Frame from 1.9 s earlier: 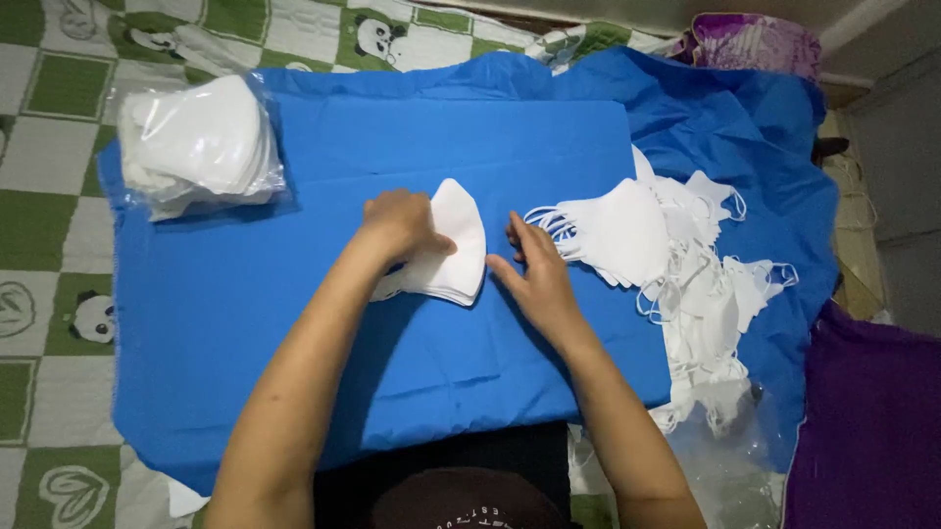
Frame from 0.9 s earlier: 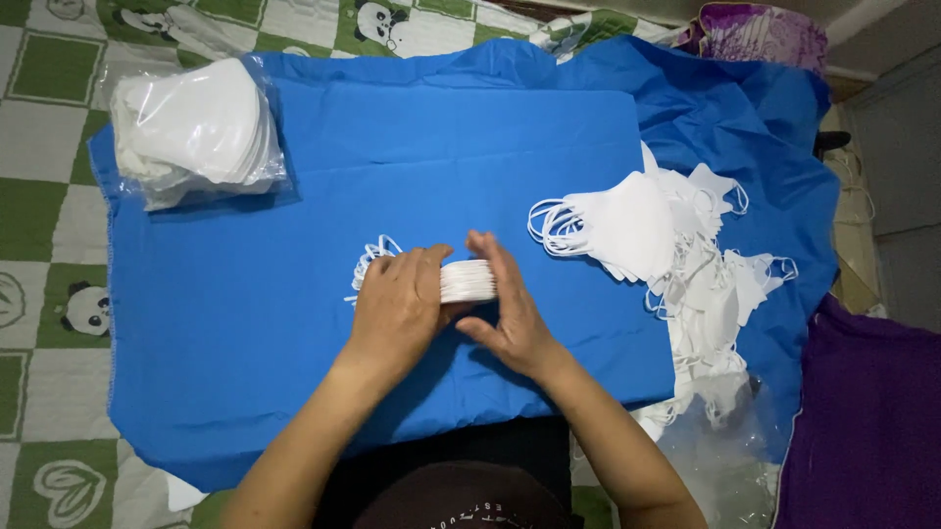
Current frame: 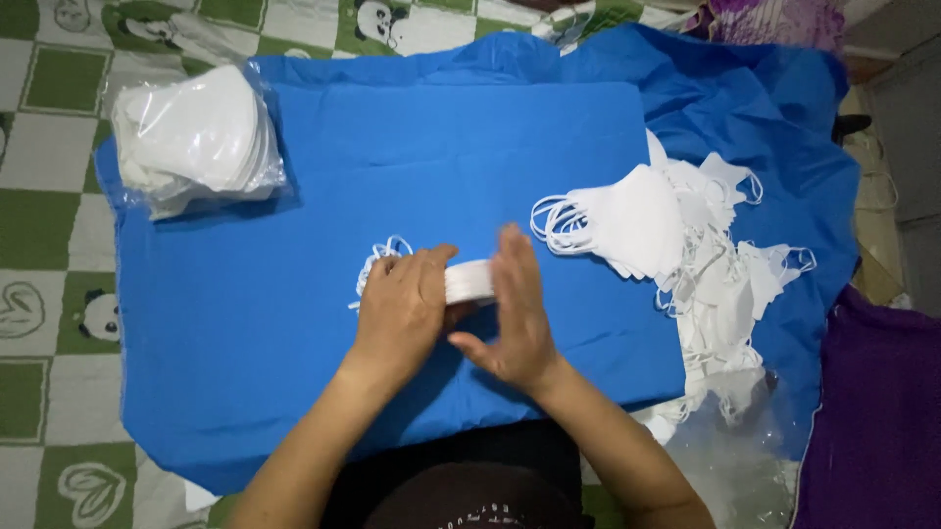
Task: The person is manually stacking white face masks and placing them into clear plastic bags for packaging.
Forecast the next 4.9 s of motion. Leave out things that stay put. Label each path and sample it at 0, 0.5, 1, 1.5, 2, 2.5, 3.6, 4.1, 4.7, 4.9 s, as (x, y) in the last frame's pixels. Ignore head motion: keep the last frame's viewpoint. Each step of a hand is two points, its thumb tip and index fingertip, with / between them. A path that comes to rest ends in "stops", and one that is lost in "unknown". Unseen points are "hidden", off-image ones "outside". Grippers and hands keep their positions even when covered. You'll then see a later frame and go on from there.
stack of white face masks: (451, 282) (453, 282) (455, 299) (452, 314) (456, 300) (458, 304) (451, 329) stops
clear plastic bag: hidden hidden hidden hidden hidden hidden hidden (745, 310) (582, 318) (573, 314)
clear plastic bag: hidden hidden hidden hidden hidden hidden hidden hidden (641, 410) (666, 417)
left hand: (470, 295)/(452, 244) (464, 290)/(456, 259) (466, 323)/(444, 273) (428, 321)/(418, 284) (421, 315)/(406, 286) (414, 314)/(398, 285) (395, 291)/(387, 272) (600, 362)/(580, 269) (549, 290)/(567, 297) (525, 271)/(544, 281)
right hand: (443, 340)/(492, 254) (483, 309)/(521, 230) (489, 310)/(483, 276) (481, 300)/(489, 276) (491, 290)/(511, 256) (710, 306)/(726, 286) unknown

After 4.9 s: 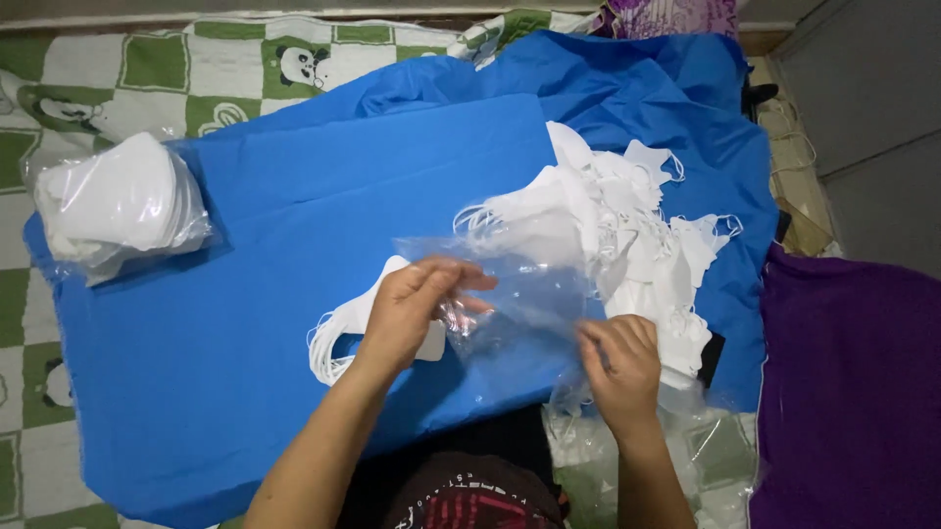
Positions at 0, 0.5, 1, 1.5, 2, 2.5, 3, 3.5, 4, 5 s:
stack of white face masks: (368, 316) (368, 316) (368, 316) (368, 316) (368, 316) (368, 316) (368, 316) (368, 316) (368, 316) (395, 310)
clear plastic bag: (503, 294) (482, 261) (390, 222) (357, 204) (350, 196) (347, 195) (350, 194) (345, 195) (351, 197) (368, 203)
clear plastic bag: (617, 379) (655, 372) (649, 277) (650, 343) stops
left hand: (445, 260)/(469, 267) (411, 266)/(435, 276) (351, 229)/(370, 235) (326, 196)/(305, 177) (358, 298)/(353, 279) (341, 272)/(345, 264) (343, 270)/(325, 272) (342, 270)/(380, 258) (301, 297)/(333, 277) (419, 325)/(387, 290)
right hand: (583, 328)/(577, 322) (675, 379)/(715, 349) (682, 304)/(680, 303) (648, 405)/(658, 373) (455, 295)/(453, 263) (416, 249)/(416, 244) (417, 244)/(427, 238) (415, 239)/(391, 246) (433, 238)/(408, 244) (434, 315)/(439, 282)

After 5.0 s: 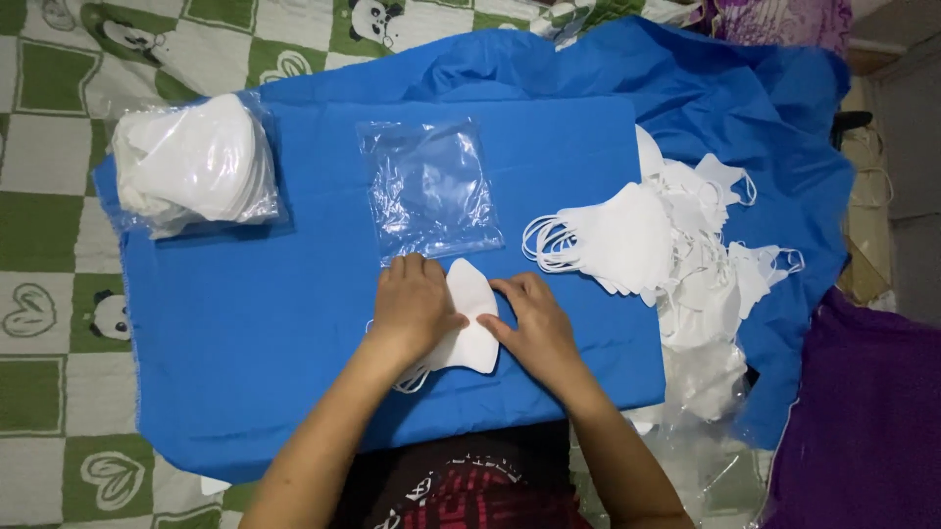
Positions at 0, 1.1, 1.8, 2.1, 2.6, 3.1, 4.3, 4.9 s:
stack of white face masks: (456, 322) (459, 326) (442, 334) (440, 313) (443, 300) (444, 297) (450, 264) (447, 247)
clear plastic bag: (429, 188) (429, 188) (433, 215) (432, 208) (434, 204) (427, 202) (436, 196) (436, 193)
left hand: (461, 321)/(434, 279) (456, 289)/(454, 244) (428, 248)/(433, 241) (427, 246)/(432, 238) (431, 255)/(442, 241) (429, 266)/(442, 256) (397, 263)/(392, 256) (395, 256)/(391, 252)
right hand: (483, 318)/(491, 282) (495, 320)/(491, 294) (491, 313)/(484, 288) (461, 292)/(466, 256) (468, 282)/(471, 261) (456, 325)/(468, 267) (461, 296)/(423, 257) (454, 277)/(417, 238)

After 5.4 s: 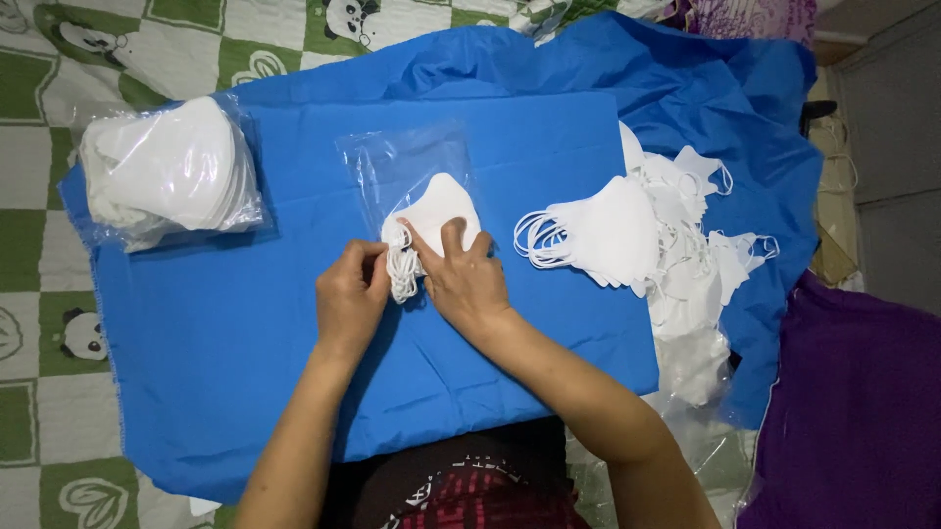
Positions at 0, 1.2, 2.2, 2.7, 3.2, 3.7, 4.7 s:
stack of white face masks: (431, 225) (430, 210) (432, 215) (434, 210) (435, 192) (443, 190) (429, 200)
clear plastic bag: (412, 191) (413, 187) (417, 190) (419, 186) (422, 189) (431, 189) (424, 204)
left hand: (384, 254)/(384, 251) (382, 259)/(385, 255) (400, 244)/(397, 240) (419, 237)/(404, 218) (426, 230)/(415, 224) (436, 224)/(430, 224) (405, 276)/(386, 247)
right hand: (431, 267)/(405, 214) (434, 241)/(399, 207) (457, 256)/(434, 223) (459, 254)/(440, 235) (471, 250)/(453, 244) (416, 300)/(415, 276) (429, 282)/(413, 258)

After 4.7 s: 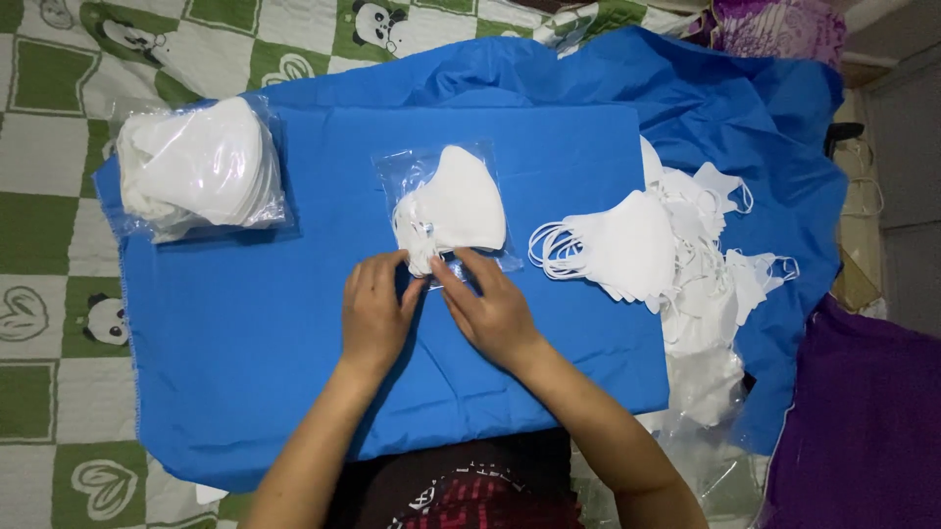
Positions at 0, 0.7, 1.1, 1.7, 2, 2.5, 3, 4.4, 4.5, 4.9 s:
stack of white face masks: (450, 206) (441, 191) (438, 193) (435, 191) (438, 189) (440, 192) (443, 193) (434, 196) stops
left hand: (421, 280)/(404, 250) (413, 275)/(394, 234) (413, 279)/(388, 227) (409, 250)/(412, 213) (394, 248)/(399, 245) (431, 254)/(441, 212) (435, 248)/(451, 209) (428, 249)/(435, 208) (428, 249)/(434, 208) (420, 250)/(431, 206)
right hand: (446, 287)/(432, 262) (413, 249)/(412, 245) (410, 250)/(412, 245) (472, 234)/(462, 213) (476, 230)/(463, 216) (508, 260)/(510, 244) (499, 262)/(506, 257) (473, 276)/(475, 264) (477, 273)/(475, 269) (471, 281)/(466, 278)

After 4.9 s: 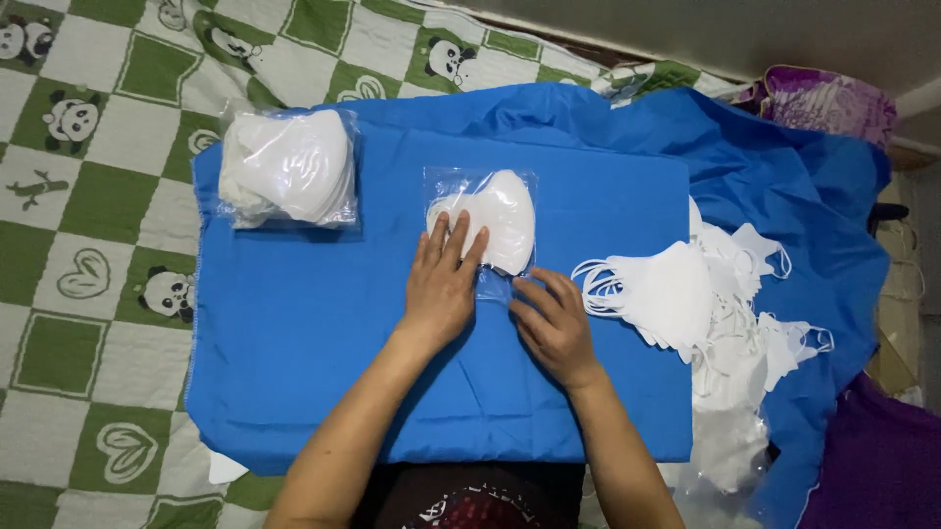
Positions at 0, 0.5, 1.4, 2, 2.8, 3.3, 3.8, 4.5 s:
stack of white face masks: (487, 223) (486, 230) stops
left hand: (467, 270)/(485, 231) (486, 300)/(494, 295) (481, 308)/(478, 311) (458, 300)/(461, 300) (433, 304)/(435, 304) (428, 298)/(429, 296) (433, 260)/(428, 260) (438, 262)/(422, 267)
right hand: (512, 305)/(509, 302) (507, 315)/(504, 308) (506, 313)/(503, 309) (507, 311)/(505, 308) (515, 310)/(506, 299) (524, 302)/(516, 291) (527, 274)/(529, 269) (532, 270)/(532, 270)

